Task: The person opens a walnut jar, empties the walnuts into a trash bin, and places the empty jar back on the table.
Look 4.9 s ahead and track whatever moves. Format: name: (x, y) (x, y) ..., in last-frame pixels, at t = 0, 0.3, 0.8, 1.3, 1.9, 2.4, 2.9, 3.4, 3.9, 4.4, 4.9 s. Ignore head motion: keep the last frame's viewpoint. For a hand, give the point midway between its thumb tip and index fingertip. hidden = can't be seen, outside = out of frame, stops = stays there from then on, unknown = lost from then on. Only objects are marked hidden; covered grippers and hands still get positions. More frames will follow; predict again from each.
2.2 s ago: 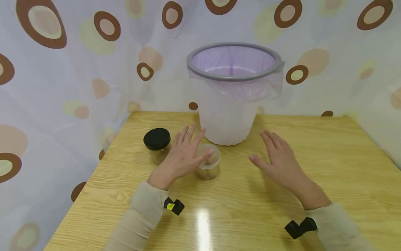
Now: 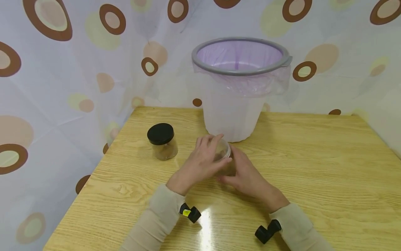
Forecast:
clear plastic jar: (224, 159) (228, 157) (234, 154) (234, 154) (236, 153) stops
clear round jar lid: (219, 150) (223, 149) (228, 147) (226, 148) (227, 148) stops
left hand: (231, 146) (234, 145) (238, 144) (234, 139) (235, 137) (241, 136) (240, 137) (237, 139) (235, 140) (234, 139) (239, 140)
right hand: (224, 158) (228, 154) (235, 152) (235, 152) (240, 150) (241, 151) (239, 149) (239, 153) stops

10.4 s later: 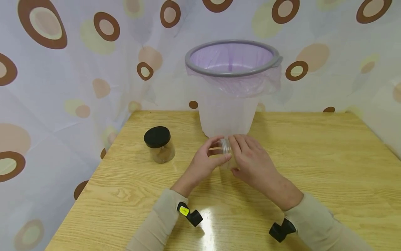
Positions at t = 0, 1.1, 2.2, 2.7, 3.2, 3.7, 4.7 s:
left hand: (231, 145) (233, 149) (236, 149) (235, 146) (237, 151) (235, 148) (233, 149)

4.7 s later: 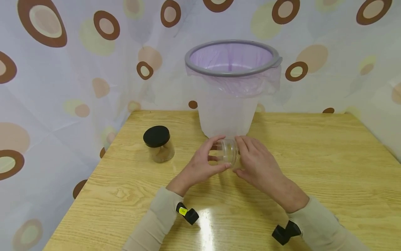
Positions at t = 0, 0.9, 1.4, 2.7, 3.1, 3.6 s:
clear plastic jar: (236, 153) (247, 150) (252, 148) (270, 134) (277, 123) (284, 110)
clear round jar lid: (221, 153) (212, 152) (207, 154) (203, 160) stops
left hand: (232, 149) (226, 150) (222, 158) (217, 138) (208, 117) (197, 93)
right hand: (240, 153) (252, 150) (258, 149) (276, 135) (282, 126) (289, 114)

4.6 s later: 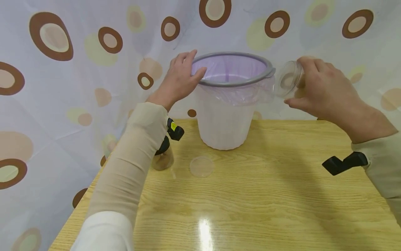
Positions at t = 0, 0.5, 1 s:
clear plastic jar: (292, 79) (283, 55) (269, 47)
left hand: (206, 61) (222, 58) (220, 63)
right hand: (295, 84) (287, 60) (275, 49)

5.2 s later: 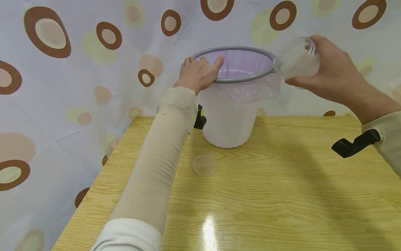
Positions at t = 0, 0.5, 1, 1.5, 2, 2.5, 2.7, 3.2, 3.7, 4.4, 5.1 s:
clear plastic jar: (299, 61) (302, 74) (301, 93) (293, 109) (285, 123) (275, 138) (273, 141) (270, 148) (271, 150) stops
right hand: (297, 65) (300, 74) (300, 91) (291, 107) (284, 120) (276, 135) (274, 138) (273, 143) (274, 145) (278, 145) (279, 131)

